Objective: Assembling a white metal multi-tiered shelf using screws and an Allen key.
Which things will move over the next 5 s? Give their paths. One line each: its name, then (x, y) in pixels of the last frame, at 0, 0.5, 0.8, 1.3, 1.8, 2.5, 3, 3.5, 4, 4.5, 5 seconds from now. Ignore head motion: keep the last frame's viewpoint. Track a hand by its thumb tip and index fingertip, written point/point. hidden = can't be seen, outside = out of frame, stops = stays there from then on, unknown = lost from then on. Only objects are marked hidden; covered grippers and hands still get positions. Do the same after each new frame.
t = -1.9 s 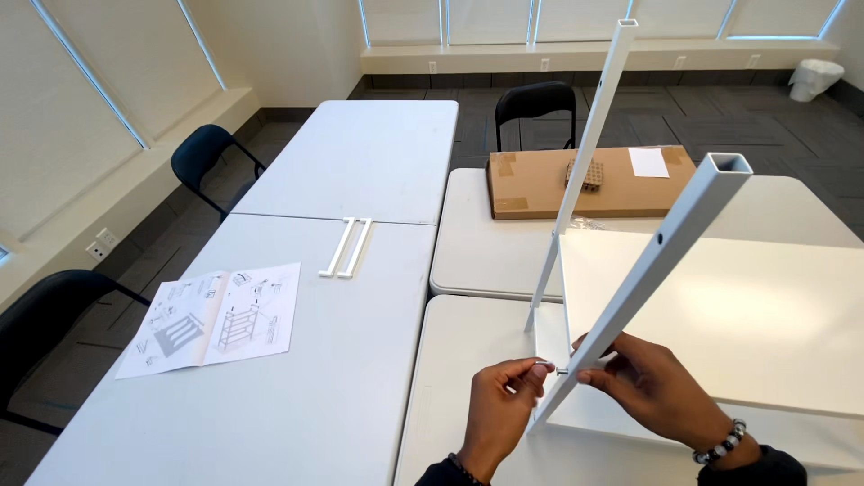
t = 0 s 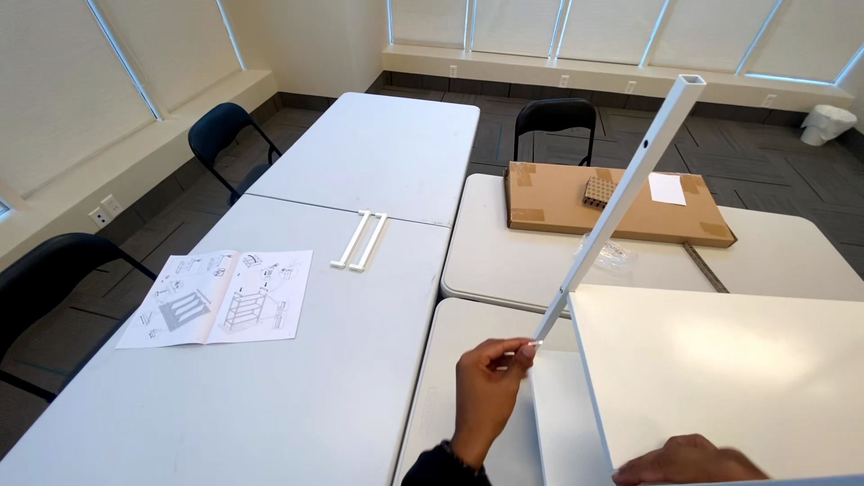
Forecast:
small silver Allen key: (532, 344) (554, 292) (553, 293) (558, 296) (559, 294) (557, 283) (565, 282) (544, 294) (552, 289) (549, 299) (551, 308)
white metal shelf unit: (715, 385) (723, 397) (722, 393) (727, 386) (727, 386) (737, 396) (730, 389) stops
left hand: (534, 347)/(535, 342) (548, 298)/(548, 293) (552, 297)/(553, 293) (554, 298)/(553, 298) (548, 298)/(559, 313) (564, 292)/(554, 289) (564, 285)/(562, 278) (540, 297)/(542, 291) (549, 293)/(551, 287) stops
right hand: outside/(620, 479) (571, 277)/(574, 255) (576, 274)/(573, 264) (576, 275)/(572, 268) (575, 271)/(575, 271) (574, 278)/(578, 275) (574, 274)/(579, 273) stops

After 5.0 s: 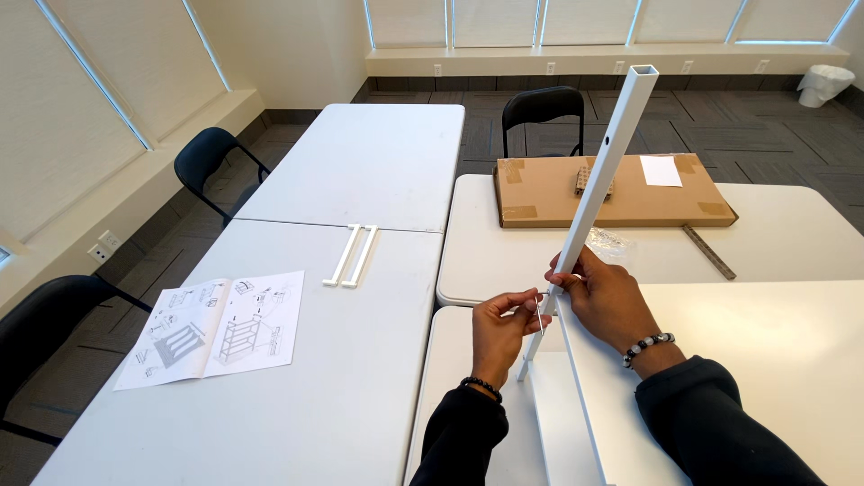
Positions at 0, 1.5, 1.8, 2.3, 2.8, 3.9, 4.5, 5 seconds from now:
small silver Allen key: (539, 312) (534, 291) (534, 294) (532, 299) (532, 300) (532, 300) (530, 293) (530, 303)
left hand: (539, 299)/(538, 294) (532, 278)/(536, 283) (527, 283)/(541, 291) (526, 284)/(540, 301) (527, 282)/(539, 304) (523, 281)/(537, 301) (521, 277)/(538, 291) (527, 288)/(536, 304)

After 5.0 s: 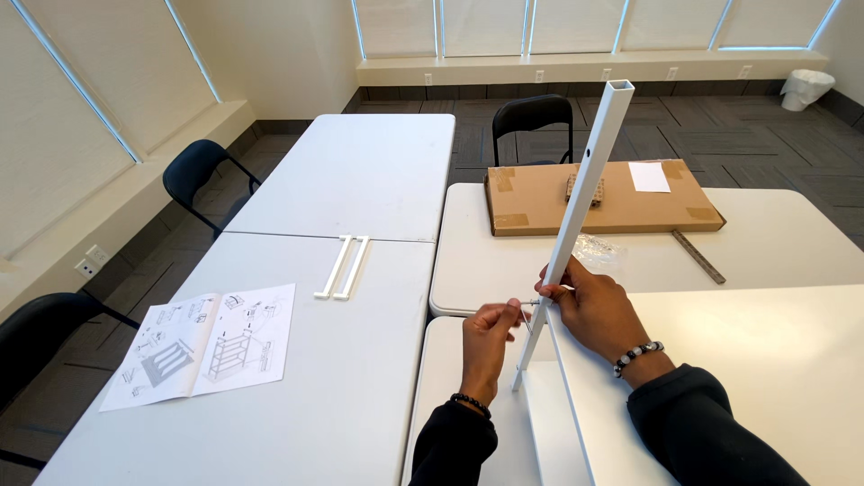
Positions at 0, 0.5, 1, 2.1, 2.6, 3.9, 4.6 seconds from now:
small silver Allen key: (524, 313) (517, 287) (517, 294) (564, 318) (781, 355) outside outside
white metal shelf unit: (715, 386) (717, 385) (717, 384) (736, 380) (736, 380) (680, 391) (681, 378)
left hand: (520, 299)/(529, 314) (525, 295)/(524, 289) (532, 300)/(527, 293) (560, 329)/(537, 330) outside outside outside
right hand: (546, 282)/(552, 278) (546, 284)/(550, 279) (547, 285)/(551, 280) (589, 325)/(574, 302) (821, 384)/(803, 373) outside outside

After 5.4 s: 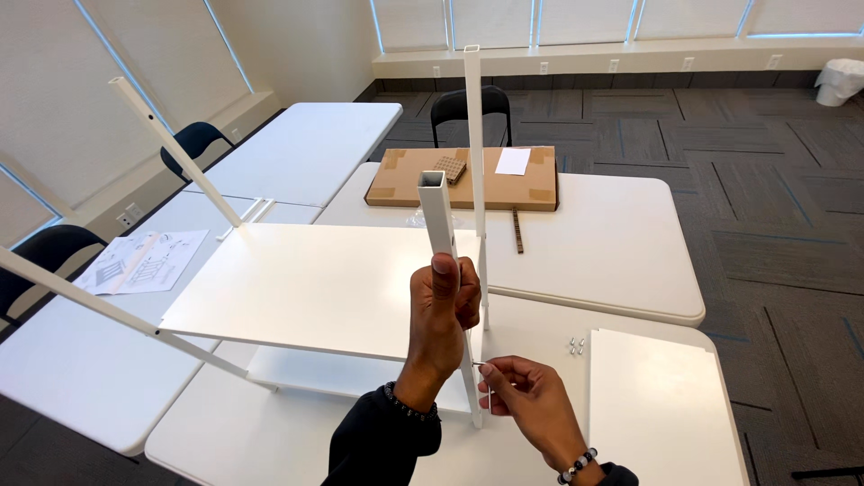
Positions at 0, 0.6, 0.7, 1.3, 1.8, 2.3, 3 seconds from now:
small silver Allen key: (483, 370) (483, 372) (484, 373) (485, 365) (487, 350) (487, 359) (490, 347)
right hand: (484, 367)/(478, 374) (478, 379)/(473, 386) (485, 393)/(477, 384) (483, 368)/(484, 362) (496, 356)/(492, 326) (529, 347)/(477, 362) (557, 344)/(483, 344)

